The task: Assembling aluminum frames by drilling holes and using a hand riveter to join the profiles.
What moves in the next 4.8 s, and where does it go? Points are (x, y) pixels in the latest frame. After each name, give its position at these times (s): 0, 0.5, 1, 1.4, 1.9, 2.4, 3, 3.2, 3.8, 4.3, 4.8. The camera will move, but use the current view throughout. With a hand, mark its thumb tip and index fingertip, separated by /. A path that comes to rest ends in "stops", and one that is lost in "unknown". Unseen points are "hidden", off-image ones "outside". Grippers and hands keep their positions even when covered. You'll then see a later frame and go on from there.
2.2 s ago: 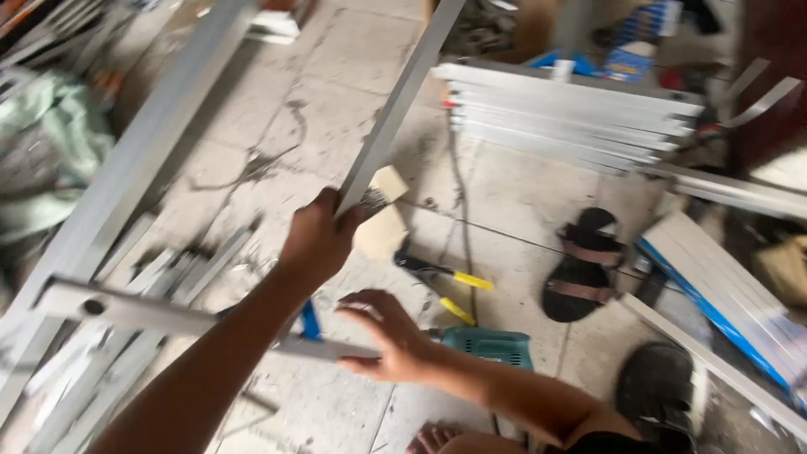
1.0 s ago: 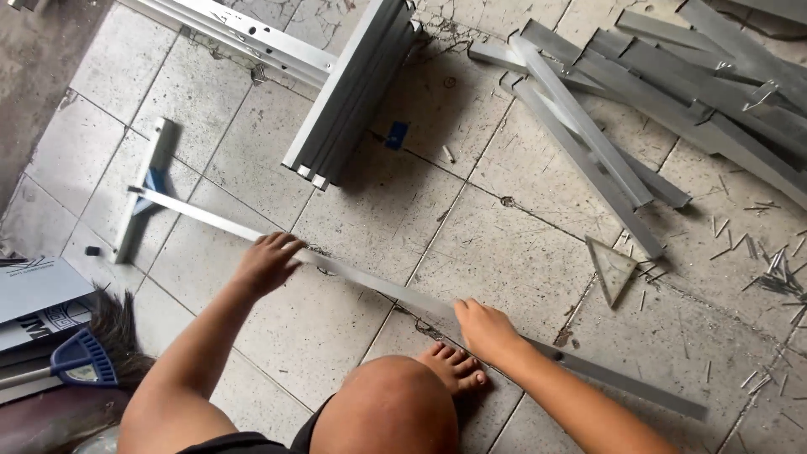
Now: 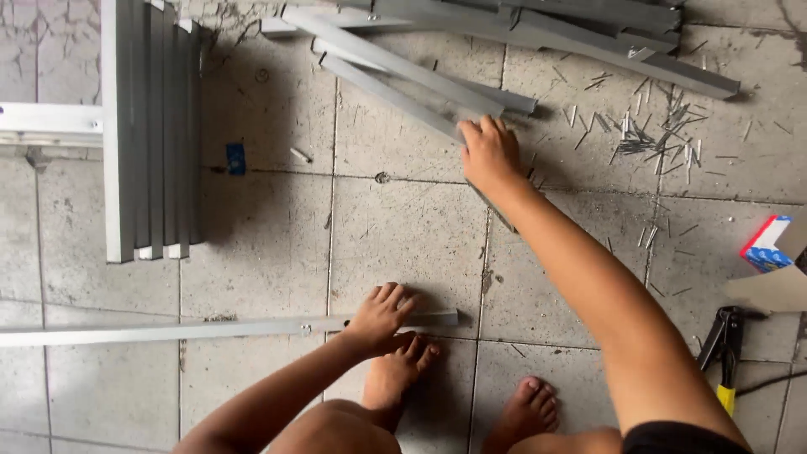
long T-shaped aluminum frame with blue brace: (151, 333) (269, 296) (542, 320) (544, 318) (429, 311) (421, 310) (425, 310) (424, 308) (422, 309) (426, 330) (426, 332)
short aluminum crossbar with end caps: (416, 113) (615, 283) (576, 288) (572, 283) (579, 285) (581, 298) (578, 290) (576, 291) (578, 285) (584, 288) (602, 302)
left hand: (408, 334)/(418, 299) (501, 301)/(515, 289) (531, 325)/(542, 313) (529, 323)/(549, 305) (541, 316)/(583, 309) (547, 319)/(580, 308) (552, 315)/(582, 303) (550, 315)/(581, 303) (552, 316)/(585, 304) (554, 327)/(529, 329) (568, 337)/(543, 343)
right hand: (466, 149)/(464, 130) (588, 361)/(606, 347) (564, 364)/(580, 347) (558, 357)/(578, 332) (566, 352)/(586, 328) outside (564, 358)/(581, 347) (566, 360)/(579, 347) (568, 362)/(582, 352) (571, 376)/(588, 367) (600, 381)/(602, 375)

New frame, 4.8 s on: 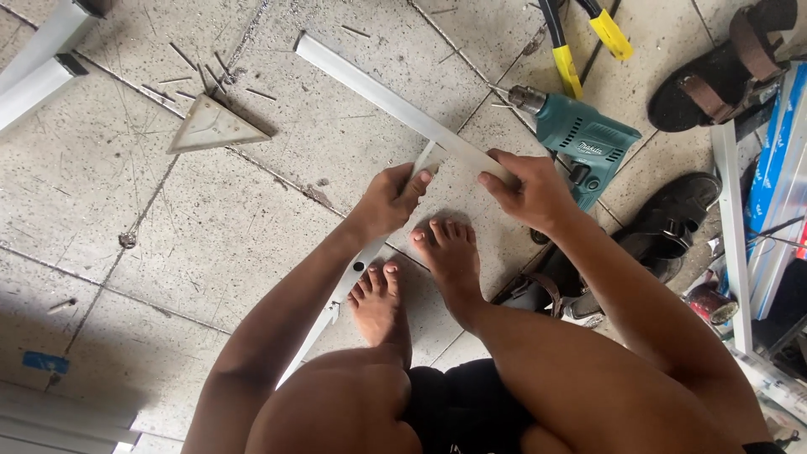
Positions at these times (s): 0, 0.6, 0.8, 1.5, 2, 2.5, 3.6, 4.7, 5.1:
long T-shaped aluminum frame with blue brace: (320, 323) (324, 319) (322, 308) (306, 296) (298, 297) (298, 307) (300, 302) (301, 299) (314, 289)
short aluminum crossbar with end caps: (407, 113) (415, 112) (409, 108) (380, 94) (389, 102) (393, 105) (393, 104) (392, 109) (393, 111)
teal electric drill: (584, 139) (584, 139) (584, 139) (584, 139) (592, 136) (621, 135) (490, 199) (452, 208) (433, 213)
left hand: (428, 169)/(423, 192) (426, 164)/(425, 193) (422, 163)/(409, 179) (397, 150)/(408, 94) (396, 153)/(412, 96) (400, 155)/(411, 97) (406, 155)/(412, 100) (408, 156)/(413, 105) (405, 160)/(412, 110)
right hand: (481, 177)/(484, 162) (480, 175)/(483, 159) (470, 174)/(474, 156) (446, 147)/(447, 126) (619, 155)/(640, 151) (615, 189)/(648, 129) (564, 250)/(530, 186) (508, 253)/(453, 222) (506, 249)/(433, 226)

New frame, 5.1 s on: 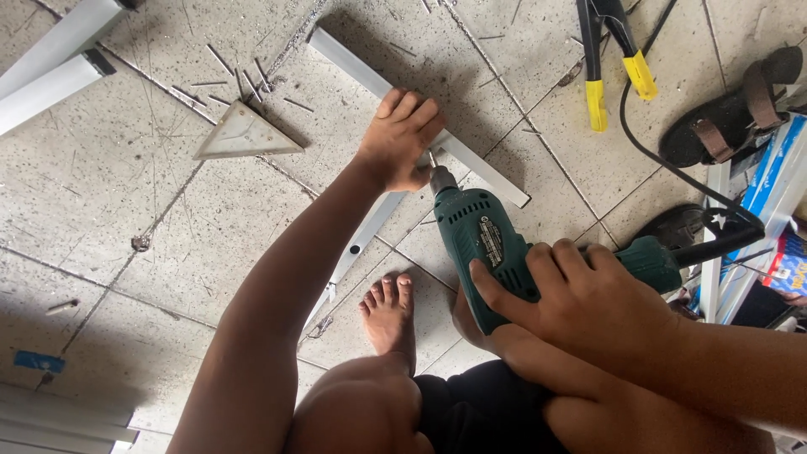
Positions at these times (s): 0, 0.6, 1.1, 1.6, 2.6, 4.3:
long T-shaped aluminum frame with blue brace: (325, 296) (346, 262) (347, 255) (347, 255) (317, 304) (320, 330)
short aluminum crossbar with end caps: (420, 120) (420, 122) (420, 121) (418, 119) (417, 110) (438, 128)
teal electric drill: (492, 255) (480, 254) (475, 252) (472, 250) (668, 219) (632, 195)
black hand riveter with yellow grips: (610, 47) (610, 47) (610, 47) (610, 47) hidden (390, 211)
left hand: (427, 171)/(440, 121) (425, 173)/(441, 122) (427, 173)/(440, 122) (427, 173)/(441, 120) (424, 159)/(435, 106) (444, 242)/(419, 227)
right hand: (541, 284)/(477, 259) (529, 285)/(469, 258) (527, 279)/(462, 255) (530, 274)/(464, 251) (649, 257)/(680, 218) outside

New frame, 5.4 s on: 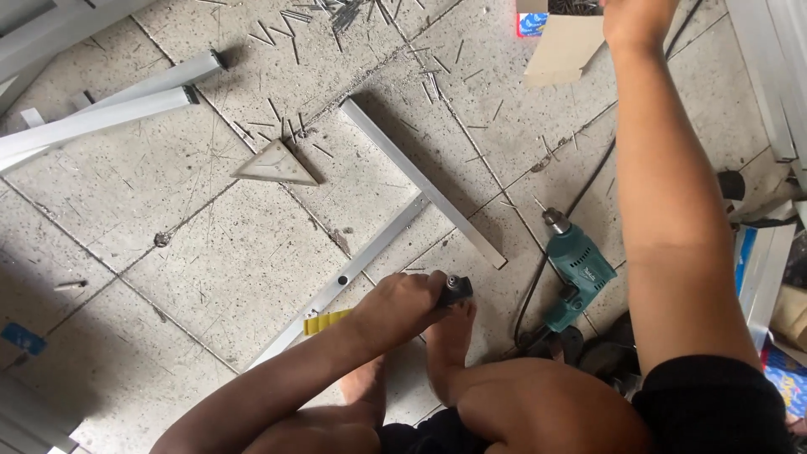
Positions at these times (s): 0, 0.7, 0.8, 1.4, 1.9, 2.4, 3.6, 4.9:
black hand riveter with yellow grips: (403, 305) (402, 295) (414, 283) (472, 233) (487, 242) (467, 255) (458, 244) (460, 244)
small metal rivet: hidden (449, 265) (449, 255) (472, 221) (446, 175) hidden hidden hidden
left hand: (445, 310)/(435, 285) (445, 300)/(428, 283) (445, 295)/(427, 276) (471, 254)/(452, 239) (511, 257)/(494, 262) (422, 233)/(420, 184) (408, 209)/(453, 226) (402, 205)/(453, 221)
right hand: (538, 20)/(535, 18) (455, 271)/(441, 254) (455, 279)/(439, 244) (428, 292)/(422, 266) (452, 312)/(443, 288) (471, 283)/(471, 299) (478, 287)/(489, 262) (471, 301)/(491, 276)

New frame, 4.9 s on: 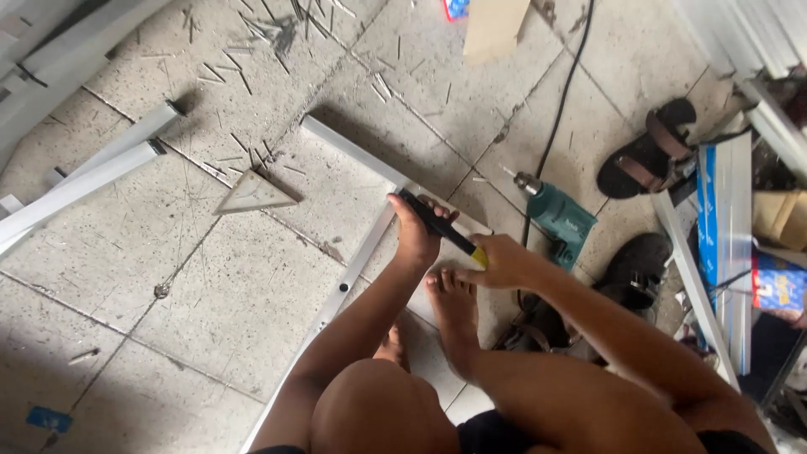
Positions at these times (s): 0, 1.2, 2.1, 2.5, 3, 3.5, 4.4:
long T-shaped aluminum frame with blue brace: (315, 328) (272, 407) outside outside outside outside outside
short aluminum crossbar with end caps: (395, 179) (395, 179) (117, 293) outside outside outside outside
black hand riveter with yellow grips: (441, 227) (496, 89) hidden hidden hidden hidden hidden
left hand: (380, 196)/(430, 204) (346, 332)/(310, 314) outside outside outside outside outside
right hand: (460, 274)/(475, 250) (483, 134)/(489, 115) (164, 263)/(167, 263) outside outside outside outside

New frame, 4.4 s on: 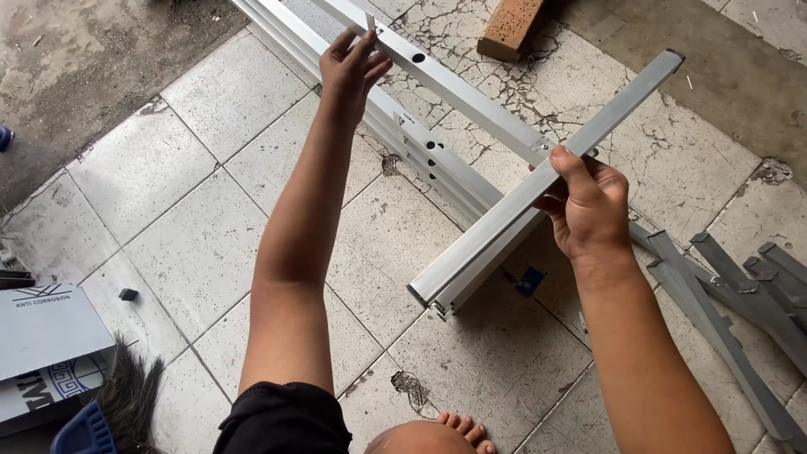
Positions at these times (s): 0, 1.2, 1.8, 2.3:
long T-shaped aluminum frame with blue brace: (359, 19) (374, 101) (378, 139) (383, 138)
short aluminum crossbar with end caps: (549, 174) (518, 224) (500, 247) (499, 244)
left hand: (370, 36)/(366, 29) (363, 148)/(350, 129) (356, 159)/(374, 134) (363, 158)/(375, 132)
right hand: (562, 153)/(558, 164) (518, 214)/(531, 214) (469, 232)/(501, 193) (457, 240)/(477, 216)

